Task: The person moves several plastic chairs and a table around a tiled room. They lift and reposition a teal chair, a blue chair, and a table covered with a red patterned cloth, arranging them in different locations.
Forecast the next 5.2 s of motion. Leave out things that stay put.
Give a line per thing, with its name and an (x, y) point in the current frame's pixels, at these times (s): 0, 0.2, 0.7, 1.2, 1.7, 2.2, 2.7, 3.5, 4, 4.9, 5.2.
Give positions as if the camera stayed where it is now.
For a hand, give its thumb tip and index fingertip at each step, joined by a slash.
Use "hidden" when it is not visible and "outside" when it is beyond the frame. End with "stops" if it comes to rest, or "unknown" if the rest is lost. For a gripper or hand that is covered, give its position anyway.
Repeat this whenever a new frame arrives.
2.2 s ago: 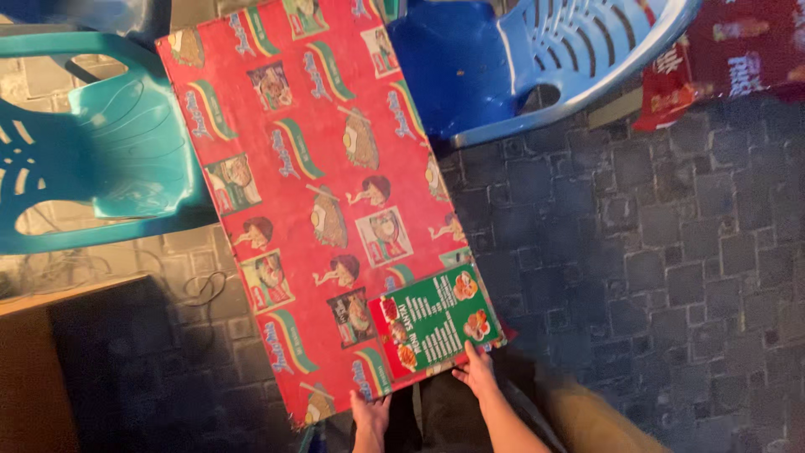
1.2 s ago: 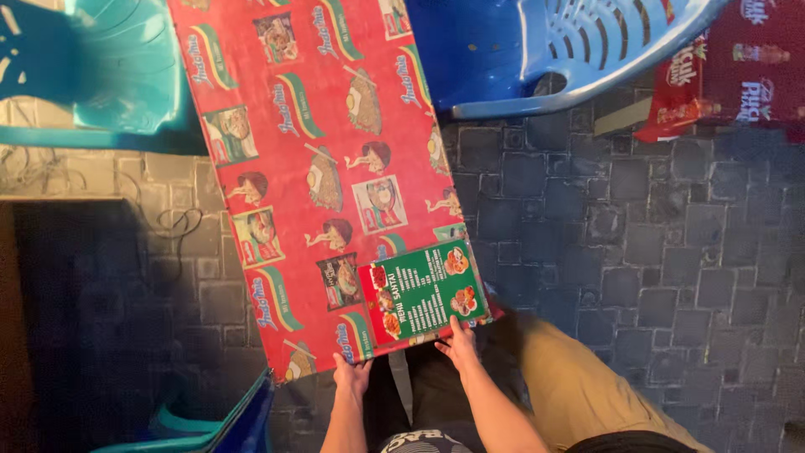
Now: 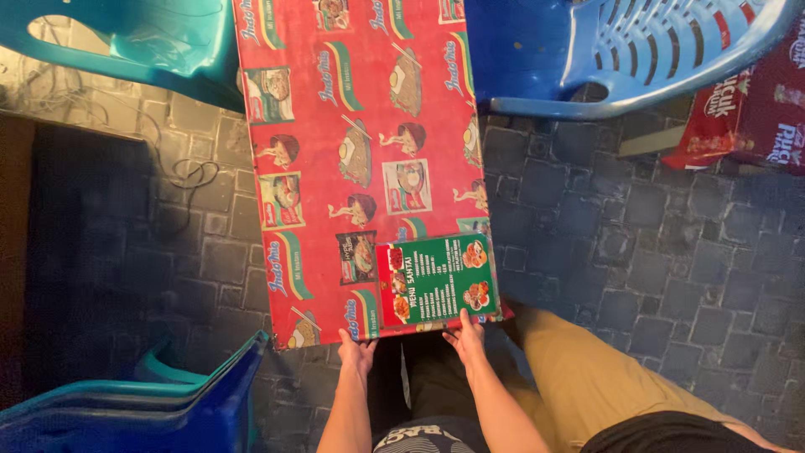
table with red Indomie cloth: (365, 136) (361, 145) (364, 166) (363, 170) (363, 168) (365, 168) (362, 185) (377, 231) (390, 253) (411, 269) (413, 272)
left hand: (337, 324)/(354, 320) (331, 333)/(349, 329) (337, 353)/(357, 344) (342, 356)/(360, 346) (346, 356)/(362, 348) (347, 356)/(362, 348) (337, 379)/(353, 368) (373, 408)/(389, 394) (397, 433)/(409, 417) (435, 445)/(446, 427) (439, 451)/(448, 434)
right hand: (462, 303)/(457, 311) (458, 313)/(452, 319) (462, 331)/(457, 334) (469, 330)/(462, 333) (472, 330)/(463, 334) (473, 329)/(466, 332) (467, 354)/(463, 352) (499, 382)/(492, 382) (515, 399)/(511, 398) (546, 401)/(541, 403) (550, 405)/(544, 410)

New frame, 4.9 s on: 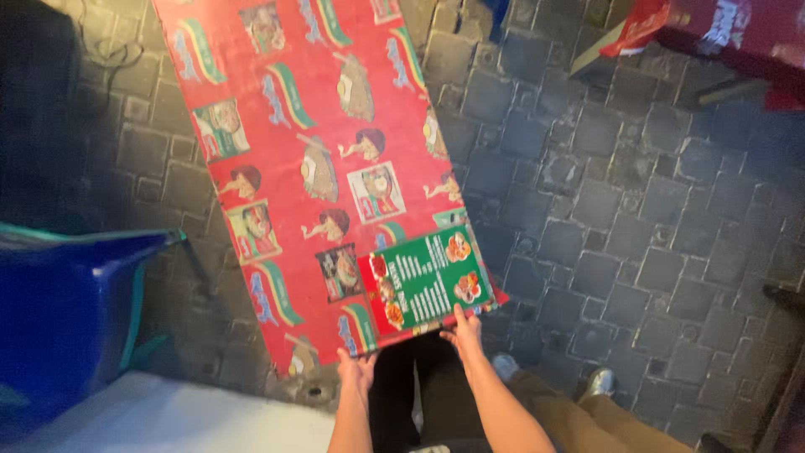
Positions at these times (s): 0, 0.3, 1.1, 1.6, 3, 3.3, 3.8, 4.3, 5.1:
table with red Indomie cloth: (324, 154) (326, 157) (363, 205) (368, 204) (373, 212) stops
left hand: (333, 342)/(352, 331) (337, 349)/(354, 340) (397, 377)/(412, 369) (413, 371)/(419, 371) (326, 298)/(315, 295) (322, 304)/(298, 309) (316, 297)/(308, 310) (315, 296)/(309, 307) (418, 316)/(398, 299)
right hand: (455, 300)/(451, 306) (459, 306)/(454, 314) (499, 329)/(491, 334) (499, 331)/(495, 343) (477, 234)/(479, 229) (487, 234)/(495, 219) (476, 213)/(494, 213) (473, 213)/(492, 214) (462, 291)/(473, 263)

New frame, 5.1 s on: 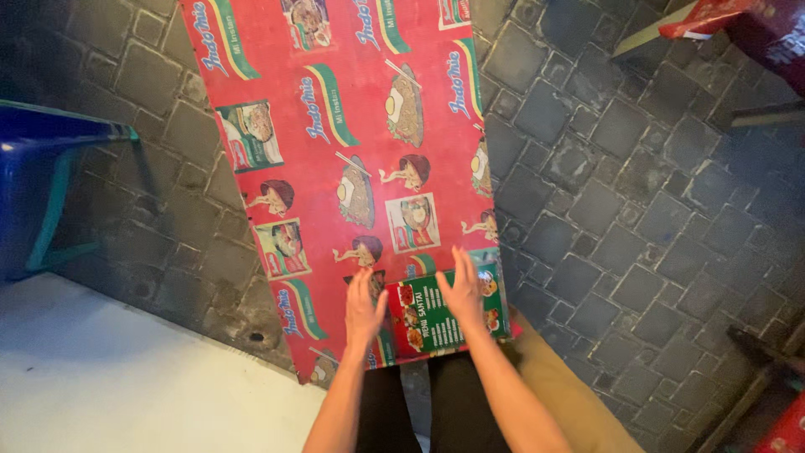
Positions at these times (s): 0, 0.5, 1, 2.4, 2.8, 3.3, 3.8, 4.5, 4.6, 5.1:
table with red Indomie cloth: (357, 164) (357, 164) (357, 164) (362, 167) (362, 167) (357, 161) (336, 123) (366, 141) (373, 141) (418, 153)
left hand: (385, 293)/(367, 270) (351, 294)/(316, 278) (322, 262)/(282, 243) (278, 231)/(260, 243) (263, 229)/(261, 246) (270, 217)/(259, 233) (248, 133)/(216, 141) (270, 151)/(248, 155) (276, 150)/(255, 153) (319, 135)/(295, 134)
right hand: (439, 275)/(458, 249) (452, 265)/(472, 240) (454, 231)/(475, 203) (474, 176)/(496, 185) (475, 178)/(495, 189) (469, 167)/(483, 180) (447, 103)/(464, 108) (483, 124)/(498, 140) (490, 128)/(504, 144) (536, 162)/(539, 177)

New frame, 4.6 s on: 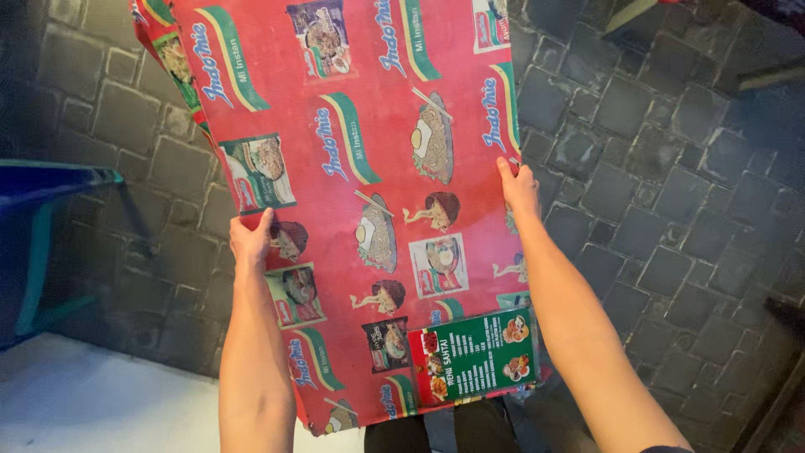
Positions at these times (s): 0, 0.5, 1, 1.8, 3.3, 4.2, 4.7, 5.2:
table with red Indomie cloth: (375, 191) (425, 197) (494, 206) (546, 228) (555, 226) (523, 229) (521, 227) (549, 208)
left hand: (272, 213)/(250, 218) (316, 193)/(291, 194) (389, 181)/(361, 183) (460, 188)/(435, 178) (438, 359)/(431, 332) (389, 331)/(363, 316) (380, 328)/(353, 328) (396, 339)/(376, 346)
right hand: (499, 161)/(515, 174) (554, 189)/(557, 203) (618, 233)/(614, 246) (634, 268)/(628, 281) (522, 388)/(541, 373) (550, 394)/(555, 399) (549, 393)/(544, 399) (570, 399)/(567, 409)

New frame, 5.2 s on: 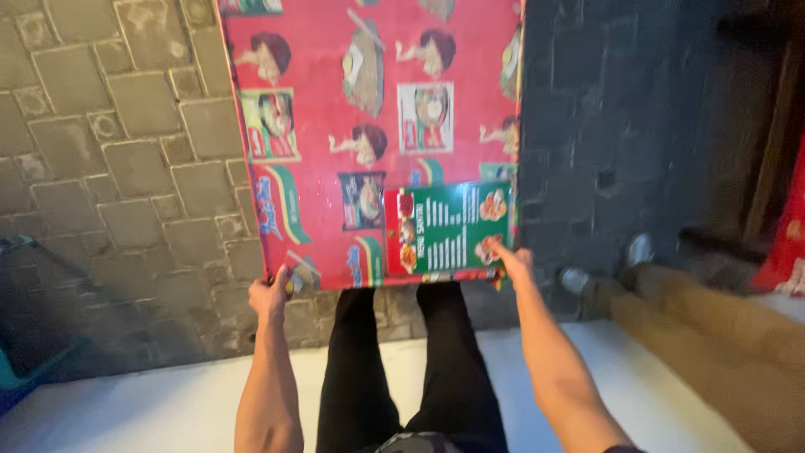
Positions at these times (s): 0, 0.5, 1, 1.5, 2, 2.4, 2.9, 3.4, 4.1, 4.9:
table with red Indomie cloth: (375, 57) (400, 58) (410, 85) (412, 79) (411, 76) (413, 84) (426, 70) (482, 38) (486, 50) outside
left hand: (286, 265)/(277, 280) (346, 280)/(338, 296) (370, 284)/(355, 296) (370, 284)/(336, 291) (326, 173)/(304, 180) (322, 148)/(298, 157) (330, 135)/(312, 143) (364, 97)/(344, 103) (360, 123)/(336, 122) (374, 32)/(341, 47)
right hand: (490, 241)/(503, 253) (536, 228)/(551, 243) (546, 232)/(555, 240) (551, 240)/(561, 243) (536, 117)/(555, 117) (550, 84)/(555, 100) (570, 70)/(568, 94) (614, 63)/(609, 85) (614, 84)/(602, 109) (664, 10)/(647, 36)

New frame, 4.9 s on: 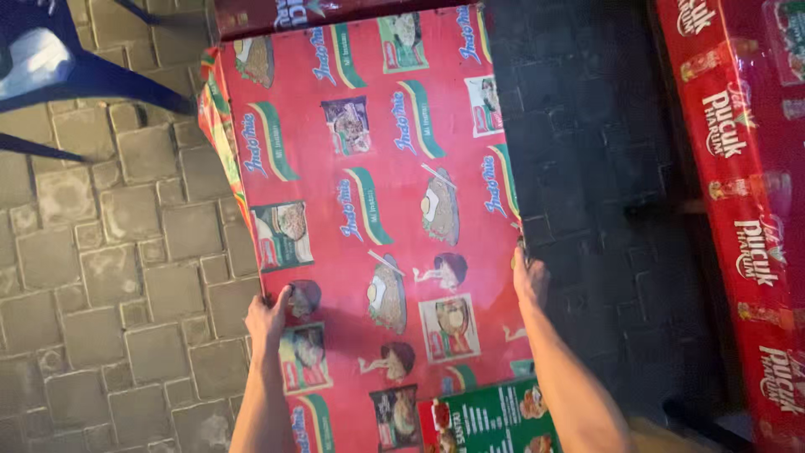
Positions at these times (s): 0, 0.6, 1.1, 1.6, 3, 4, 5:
table with red Indomie cloth: (384, 239) (375, 225) stops
left hand: (293, 279)/(271, 284) (292, 270)/(274, 280) (391, 344)/(356, 310) (409, 403)/(389, 367) outside outside outside
right hand: (519, 240)/(520, 248) (510, 219)/(522, 230) (452, 297)/(475, 262) (435, 370)/(445, 327) outside/(343, 437) outside outside

